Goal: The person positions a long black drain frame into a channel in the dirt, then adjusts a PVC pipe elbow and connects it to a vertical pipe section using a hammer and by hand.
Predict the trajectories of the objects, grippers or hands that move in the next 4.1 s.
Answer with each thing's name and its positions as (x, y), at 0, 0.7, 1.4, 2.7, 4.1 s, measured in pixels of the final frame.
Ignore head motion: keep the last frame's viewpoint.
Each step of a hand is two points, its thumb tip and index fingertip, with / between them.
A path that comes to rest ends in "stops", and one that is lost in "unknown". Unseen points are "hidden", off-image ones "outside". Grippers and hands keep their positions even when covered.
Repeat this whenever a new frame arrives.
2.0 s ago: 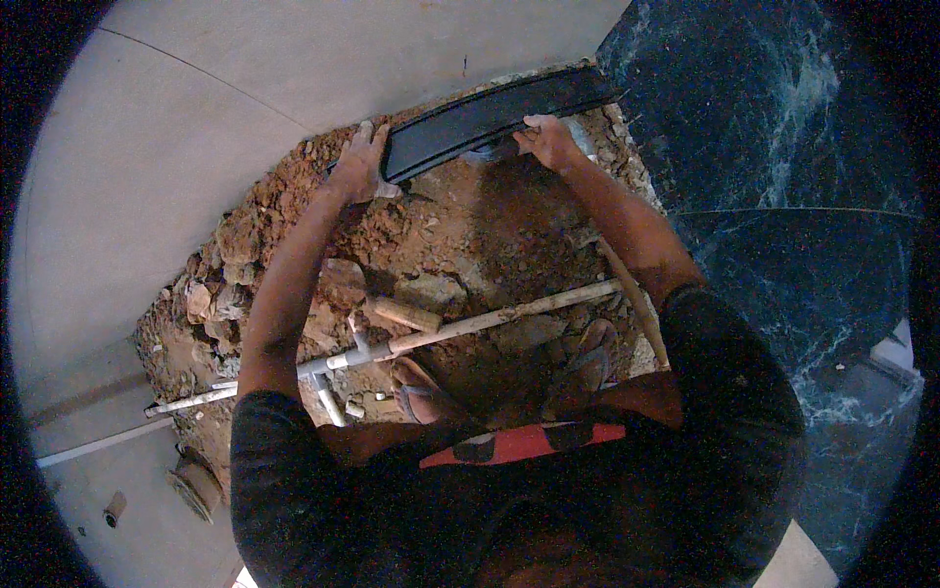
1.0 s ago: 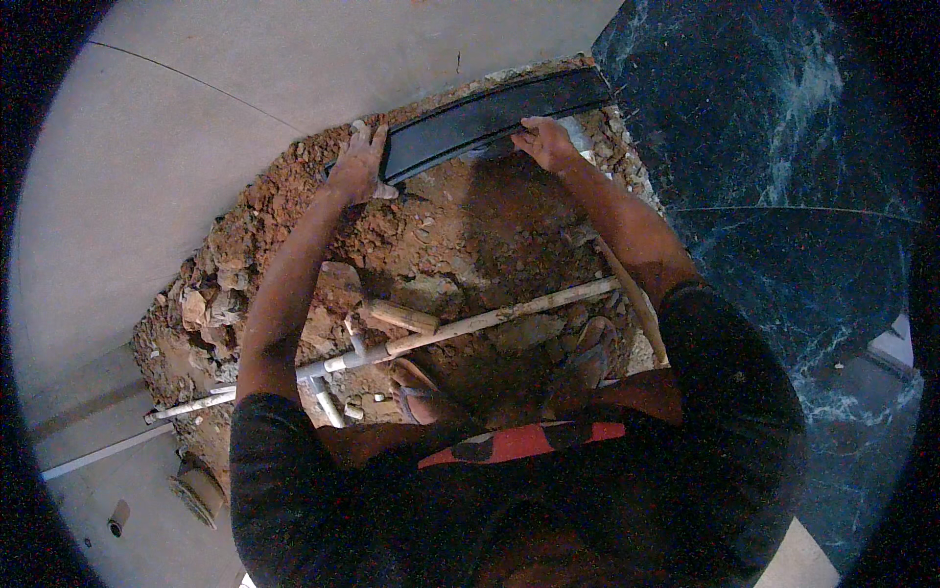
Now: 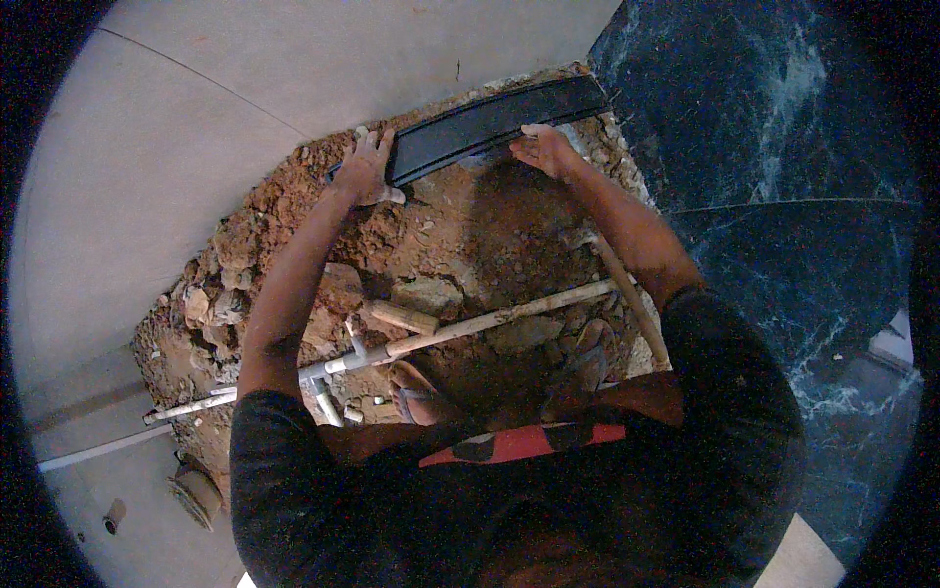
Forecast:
long black drain frame: (492, 121) (495, 121) (483, 124) (470, 131) (465, 132)
left hand: (401, 198)/(389, 128) (405, 188)/(384, 119) (388, 180)/(365, 122) (323, 176)/(303, 145) (325, 170)/(307, 149)
right hand: (524, 128)/(520, 132) (549, 154)/(550, 158) (570, 167)/(572, 158) (581, 177)/(584, 168) (585, 180)/(587, 166)

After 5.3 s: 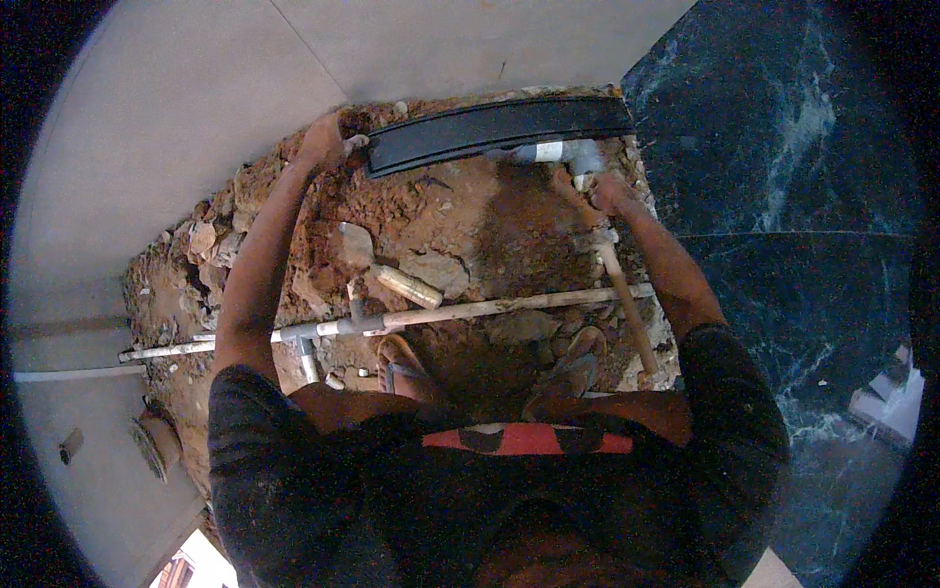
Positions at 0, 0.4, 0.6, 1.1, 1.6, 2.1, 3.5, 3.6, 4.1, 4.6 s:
left hand: (363, 136)/(355, 109) (355, 141)/(344, 116) (361, 142)/(352, 116) (353, 146)/(343, 118) (370, 140)/(362, 114) (372, 145)/(360, 110) (391, 158)/(380, 110) (397, 161)/(386, 112) (432, 170)/(439, 108) (422, 162)/(442, 103)
right hand: (597, 196)/(597, 187) (588, 192)/(588, 180) (592, 193)/(593, 184) (582, 190)/(582, 179) (597, 197)/(598, 190) (593, 181)/(593, 186) (577, 172)/(579, 171) (573, 165)/(577, 165) (574, 126)/(570, 138) (568, 142)/(575, 132)

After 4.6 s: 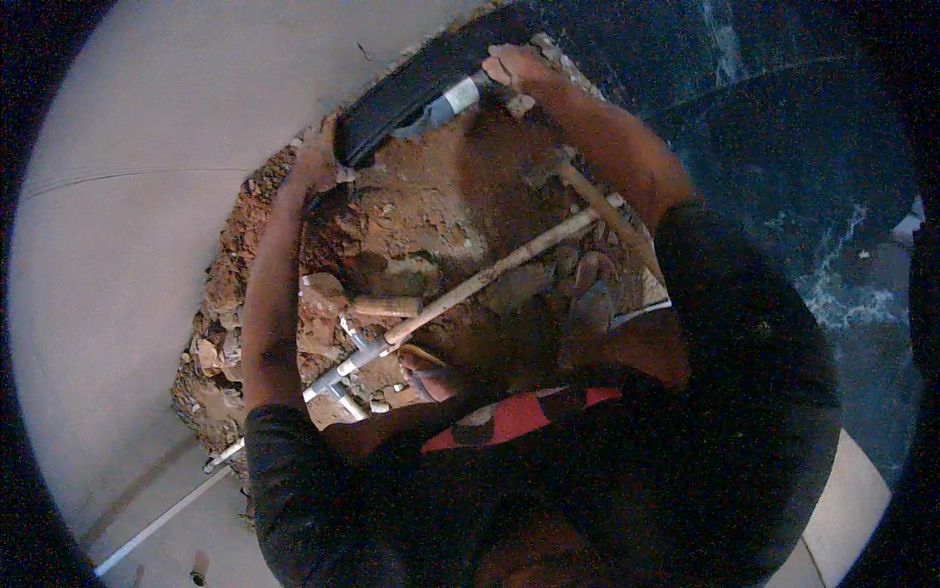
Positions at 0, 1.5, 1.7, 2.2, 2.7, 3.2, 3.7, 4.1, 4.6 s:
right hand: (484, 72)/(487, 59) (480, 65)/(478, 74) (483, 65)/(485, 72) (489, 66)/(486, 67) (489, 55)/(482, 62) (487, 70)/(483, 68) (487, 65)/(484, 67) (496, 62)/(492, 64) (489, 53)/(482, 57)

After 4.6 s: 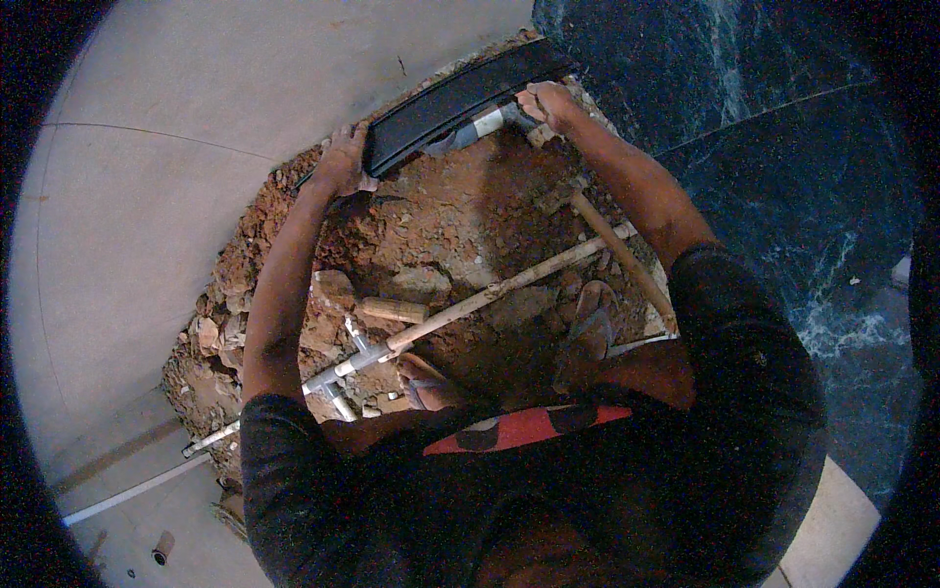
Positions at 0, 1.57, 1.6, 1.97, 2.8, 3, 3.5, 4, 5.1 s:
long black drain frame: (448, 104) (416, 108) (406, 110) (323, 180) (270, 338) (260, 355) (254, 375) hidden (261, 352)
wooden-handled hammer: (601, 226) (601, 226) (601, 226) (602, 225) (280, 214) (324, 199) (355, 181) (314, 189) (379, 114)
left hand: (372, 185)/(362, 121) (343, 219)/(316, 155) (338, 226)/(308, 163) (307, 344)/(259, 305) (335, 421)/(292, 423) (330, 428)/(287, 438) (321, 427)/(287, 440) (321, 425)/(288, 441) (353, 207)/(332, 186)
right hand: (527, 84)/(520, 87) (550, 117)/(558, 105) (556, 131)/(565, 113) (603, 232)/(611, 219) (385, 145)/(385, 122) (417, 141)/(416, 125) (448, 134)/(448, 123) (418, 137)/(416, 116) (482, 91)/(479, 67)

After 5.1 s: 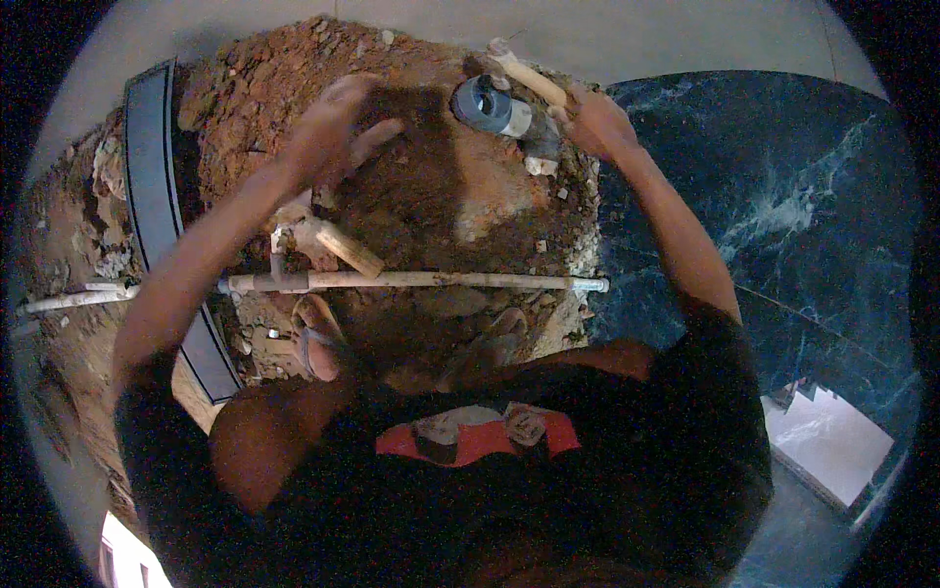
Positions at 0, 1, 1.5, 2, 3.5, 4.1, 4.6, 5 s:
wooden-handled hammer: (543, 87) (522, 104) (522, 114) (530, 125) (532, 109) (526, 120) (511, 117) (523, 116)
left hand: (391, 123)/(382, 84) (467, 106)/(451, 102) (489, 61)/(474, 63) (493, 89)/(487, 73) (453, 75)/(470, 85) (459, 77)/(484, 86) (451, 72)/(475, 84) (464, 78)/(478, 87)
right hand: (559, 114)/(568, 94) (534, 126)/(544, 107) (531, 138)/(534, 117) (542, 136)/(540, 122) (536, 131)/(539, 109) (530, 127)/(535, 114) (525, 129)/(521, 113) (535, 130)/(537, 114)

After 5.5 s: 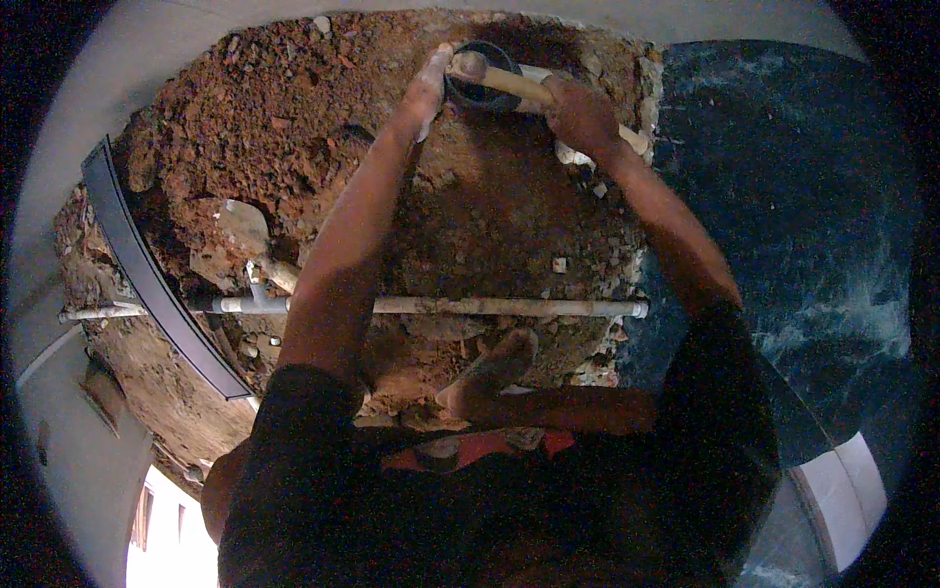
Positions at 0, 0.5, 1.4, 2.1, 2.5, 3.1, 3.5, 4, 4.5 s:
wooden-handled hammer: (526, 88) (532, 95) (544, 99) (578, 259) (577, 271) stops
grey and white PVC elbow assembly: (527, 87) (526, 81) (532, 87) (531, 89) (529, 88) (539, 88) (536, 87) (505, 86) (521, 91)
left hand: (444, 45)/(466, 53) (442, 49)/(464, 47) (449, 48)/(474, 54) (468, 34)/(456, 55) (471, 55)/(464, 50) (454, 70)/(456, 60) (446, 72)/(455, 55) (438, 75)/(446, 57) (439, 78)/(450, 58)
right hand: (550, 106)/(550, 87) (551, 106)/(545, 80) (562, 122)/(568, 106) (568, 282)/(575, 269) (553, 187)/(564, 163) (481, 64)/(487, 54) (470, 69)/(475, 55) (505, 51)/(502, 37) (538, 66)/(539, 62)

